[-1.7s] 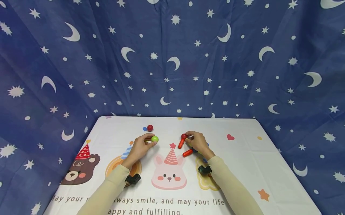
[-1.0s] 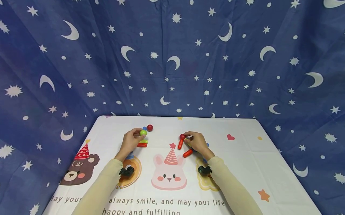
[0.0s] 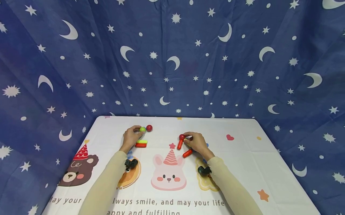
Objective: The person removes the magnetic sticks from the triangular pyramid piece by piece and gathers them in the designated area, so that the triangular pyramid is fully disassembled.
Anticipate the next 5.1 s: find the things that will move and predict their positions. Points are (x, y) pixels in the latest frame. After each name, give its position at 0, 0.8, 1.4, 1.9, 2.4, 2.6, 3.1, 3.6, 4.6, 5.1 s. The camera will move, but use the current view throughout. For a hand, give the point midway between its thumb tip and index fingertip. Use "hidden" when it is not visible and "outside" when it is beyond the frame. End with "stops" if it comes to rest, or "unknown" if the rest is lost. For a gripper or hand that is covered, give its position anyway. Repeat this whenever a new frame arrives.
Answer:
left hand: (142, 129) (140, 128) (147, 127) (161, 135) (173, 144) (176, 145) (179, 145) (179, 145) (176, 144) (176, 145)
right hand: (183, 137) (183, 137) (184, 139) (187, 142) (189, 146) (189, 146) (185, 141) (183, 137) (181, 138) (181, 139)

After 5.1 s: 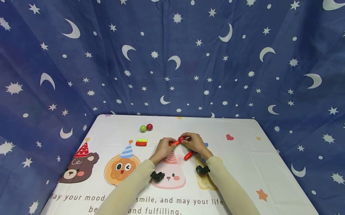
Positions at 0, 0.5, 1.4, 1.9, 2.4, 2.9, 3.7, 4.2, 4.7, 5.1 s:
red magnetic stick: (175, 143) (170, 145) (157, 145) (148, 146) (141, 145) stops
left hand: (176, 144) (171, 145) (158, 145) (149, 146) (141, 146) (139, 146) (140, 147) (139, 146) (139, 145) (147, 142)

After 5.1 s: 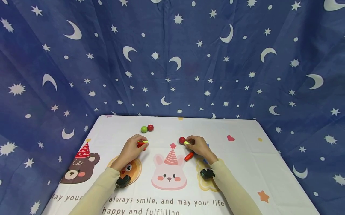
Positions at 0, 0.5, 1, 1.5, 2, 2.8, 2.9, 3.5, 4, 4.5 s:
red ball: (182, 140) (181, 141) (181, 143) (181, 144) (180, 145) (179, 145) (179, 145) (178, 146) (172, 142) (161, 138)
left hand: (147, 143) (161, 142) (171, 142) (178, 142) (180, 145) (179, 145) (179, 145) (178, 146) (172, 142) (161, 138)

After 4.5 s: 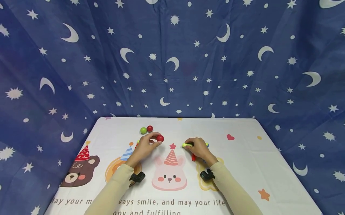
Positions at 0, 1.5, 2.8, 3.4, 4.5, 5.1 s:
red ball: (160, 139) (136, 133) stops
left hand: (161, 139) (136, 132) (135, 130) (142, 130) (171, 139) (179, 143)
right hand: (184, 146) (184, 145) (184, 145) (184, 145) (189, 145) (192, 146)

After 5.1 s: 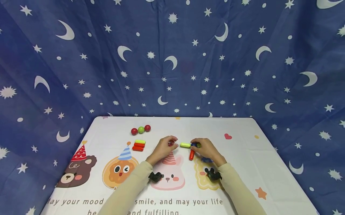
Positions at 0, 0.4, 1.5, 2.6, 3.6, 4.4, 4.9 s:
yellow magnetic stick: (185, 145) (182, 145) (179, 147) (170, 143) (154, 143) (140, 146) (137, 148)
red magnetic stick: (191, 155) (188, 155) (185, 156) stops
blue ball: (194, 145) (190, 145) (187, 146) stops
left hand: (177, 143) (179, 143) (178, 147) (170, 144) (154, 143) (141, 146) (137, 148)

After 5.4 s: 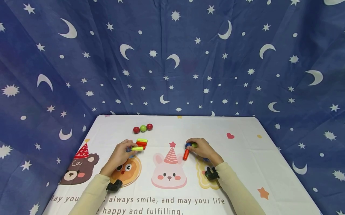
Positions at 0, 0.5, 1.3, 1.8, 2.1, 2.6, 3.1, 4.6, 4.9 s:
red magnetic stick: (186, 155) (186, 155) (184, 153) (181, 150) (181, 150) (180, 147) (180, 146) (174, 146) (170, 147)
left hand: (137, 149) (137, 151) (138, 146) (154, 143) (163, 144) (174, 146) (179, 144) (174, 147) (171, 148)

